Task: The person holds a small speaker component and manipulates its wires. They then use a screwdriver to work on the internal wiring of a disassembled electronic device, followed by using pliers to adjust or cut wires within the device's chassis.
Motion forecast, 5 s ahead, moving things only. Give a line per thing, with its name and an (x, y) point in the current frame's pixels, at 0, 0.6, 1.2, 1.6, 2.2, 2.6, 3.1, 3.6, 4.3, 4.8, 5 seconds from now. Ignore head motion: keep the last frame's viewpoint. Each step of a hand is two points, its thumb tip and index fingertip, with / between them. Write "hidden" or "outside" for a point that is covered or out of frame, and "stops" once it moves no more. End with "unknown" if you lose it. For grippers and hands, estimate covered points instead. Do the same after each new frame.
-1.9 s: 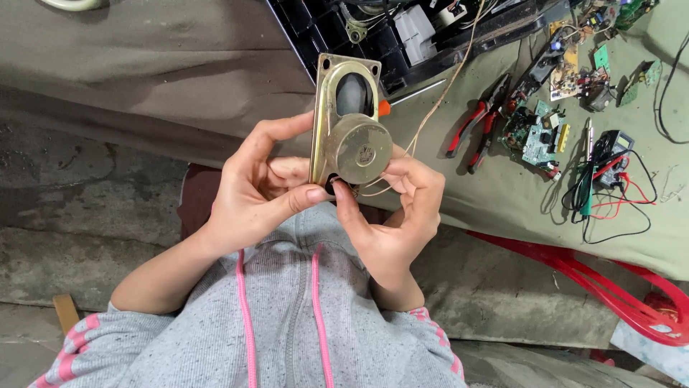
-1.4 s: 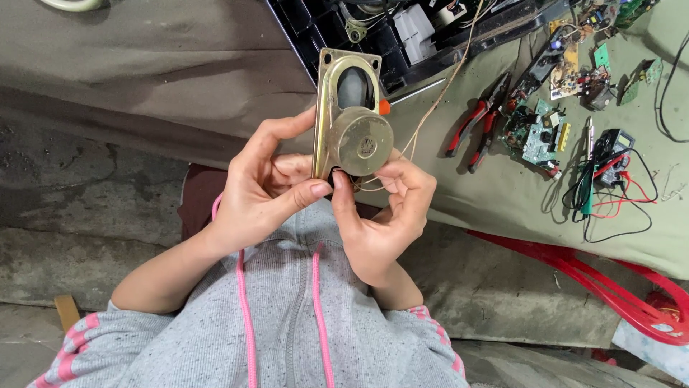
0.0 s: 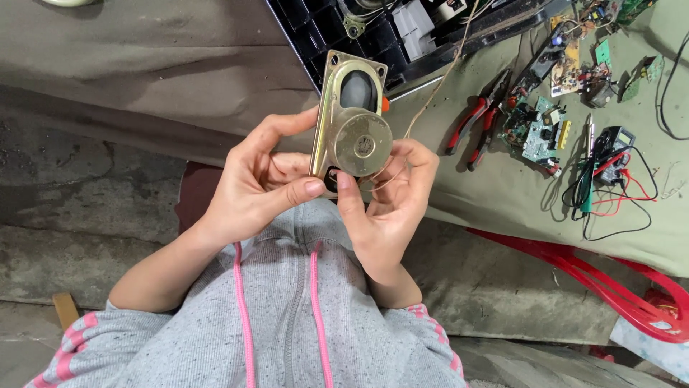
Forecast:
small oval speaker with wires: (352, 126) (355, 129) (345, 125) (343, 127) (339, 127) (335, 134) (340, 132) (338, 145) (346, 148) (381, 167) (384, 169)
left hand: (319, 187)/(316, 116) (323, 191)/(322, 125) (309, 184)/(311, 115) (309, 187)/(311, 116) (280, 154)/(314, 134) (260, 133)/(304, 146) (294, 197)/(311, 140) (294, 205)/(308, 146) (305, 194)/(312, 156) (321, 241)/(336, 198) (328, 253)/(352, 211)
right hand: (339, 173)/(386, 153) (341, 178)/(385, 156) (333, 177)/(379, 140) (331, 180)/(378, 138) (334, 175)/(378, 110) (324, 186)/(376, 119) (323, 185)/(384, 117) (326, 185)/(390, 133) (315, 229)/(361, 118) (418, 178)/(334, 127) (423, 182)/(341, 141)

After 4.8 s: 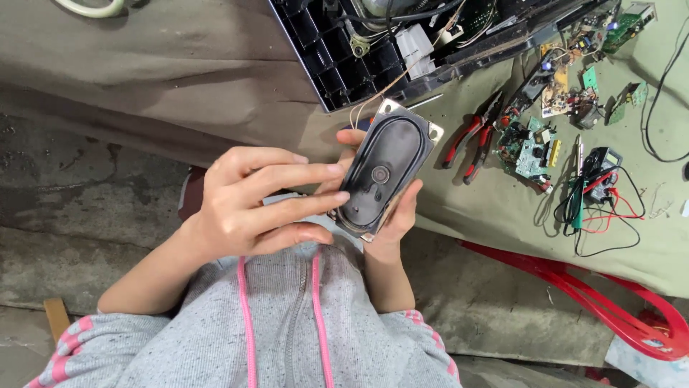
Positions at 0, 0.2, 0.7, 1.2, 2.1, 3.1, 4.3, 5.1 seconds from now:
small oval speaker with wires: (383, 172) (386, 175) (390, 182) (388, 184) (346, 193) (336, 192) (326, 163) (306, 169)
left hand: (327, 237)/(342, 199) (333, 250)/(356, 212) (341, 232)/(353, 211) (336, 225)/(345, 221) (327, 207)/(332, 185) (325, 217)/(312, 185) (288, 157)/(293, 140) (290, 155)/(292, 175)
right hand: (418, 183)/(340, 135) (422, 187)/(347, 148) (422, 196)/(352, 167) (418, 204)/(350, 171) (357, 220)/(331, 170) (357, 197)/(320, 162) (294, 176)/(351, 154) (303, 172)/(330, 161)

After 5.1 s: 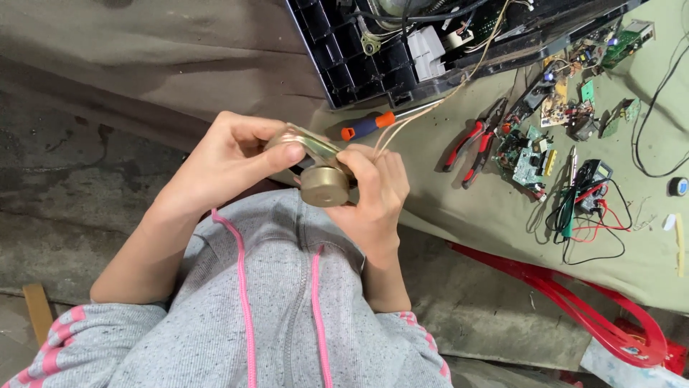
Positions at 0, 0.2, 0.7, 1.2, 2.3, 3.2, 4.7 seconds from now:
small oval speaker with wires: (319, 164) (320, 160) (304, 145) (306, 149) (304, 159) (312, 143) (327, 101)
left hand: (305, 149)/(305, 169) (301, 133)/(315, 144) (272, 94)/(288, 122) (276, 96)/(289, 126) (291, 103)/(284, 141) (307, 164)/(296, 134) (293, 107)/(325, 74)
right hand: (315, 166)/(343, 156) (307, 175)/(341, 138) (358, 174)/(360, 127) (357, 180)/(352, 181) (343, 198)/(341, 197) (370, 163)/(363, 154) (331, 164)/(336, 136)

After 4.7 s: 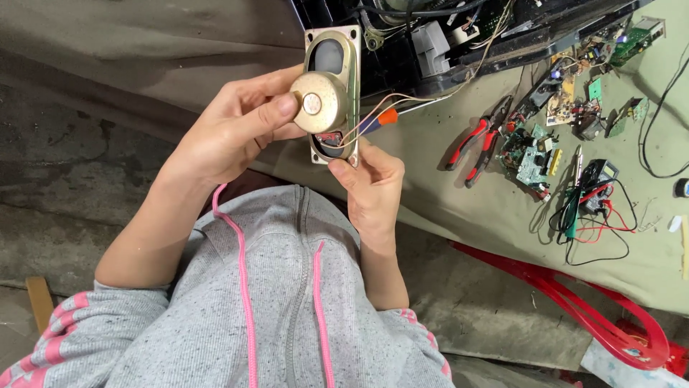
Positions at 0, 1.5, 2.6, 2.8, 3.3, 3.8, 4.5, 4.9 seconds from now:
small oval speaker with wires: (327, 98) (299, 162) (314, 169) (315, 172) stops
left hand: (291, 104)/(325, 70) (279, 179)/(302, 121) (313, 148)/(324, 122) (315, 150)/(327, 111) (321, 146)/(334, 128) (324, 149)/(325, 139) stops
right hand: (331, 163)/(336, 134) (366, 172)/(371, 125) (361, 159)/(353, 137) (361, 165)/(349, 140) (354, 167)/(343, 143) (350, 168)/(336, 145) (342, 159)/(336, 145) (340, 156)/(336, 144)

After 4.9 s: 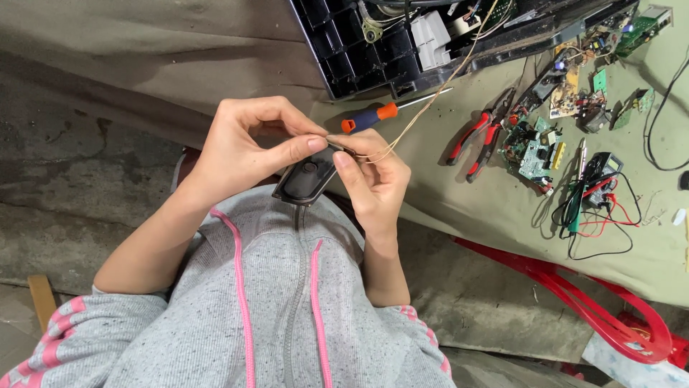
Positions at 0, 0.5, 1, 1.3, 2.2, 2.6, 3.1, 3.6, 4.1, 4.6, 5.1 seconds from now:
left hand: (323, 142)/(321, 138) (324, 147)/(321, 132) (320, 166)/(339, 119) (316, 143)/(339, 111) (318, 142)/(337, 116) (323, 149)/(347, 126) (326, 152)/(340, 140) (325, 140)/(343, 127) (326, 141)/(345, 129) (312, 127)/(329, 131) (317, 127)/(330, 138)
right hand: (337, 153)/(333, 140) (340, 150)/(330, 136) (358, 141)/(350, 129) (355, 145)/(354, 130) (348, 144)/(356, 136) (353, 146)/(353, 146) (348, 150)/(359, 160) (359, 142)/(359, 155) (349, 138)/(356, 154) (369, 137)/(348, 138) (350, 139)/(346, 136)

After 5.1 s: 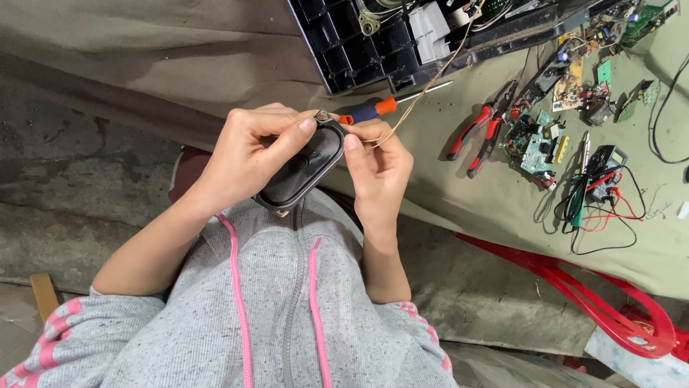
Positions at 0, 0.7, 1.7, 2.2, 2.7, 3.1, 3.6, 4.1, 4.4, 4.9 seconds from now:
small oval speaker with wires: (301, 164) (289, 128) (306, 136) (317, 126) (327, 129) (318, 122) (317, 131) (309, 142) (306, 151) (299, 160)
left hand: (313, 123)/(326, 134) (276, 79)/(299, 68) (284, 93)/(311, 104) (279, 118)/(296, 48) (302, 176)/(340, 81) (311, 150)/(335, 73) (308, 148)/(337, 87) (281, 143)/(342, 105) (273, 154)/(343, 116) (262, 170)/(337, 126)
right hand: (347, 136)/(343, 132) (317, 158)/(301, 118) (332, 150)/(307, 135) (329, 145)/(317, 125) (316, 150)/(344, 149) (357, 143)/(341, 152) (351, 138)/(340, 159) (371, 128)/(361, 141) (362, 148)/(358, 145) (354, 153)/(360, 168)

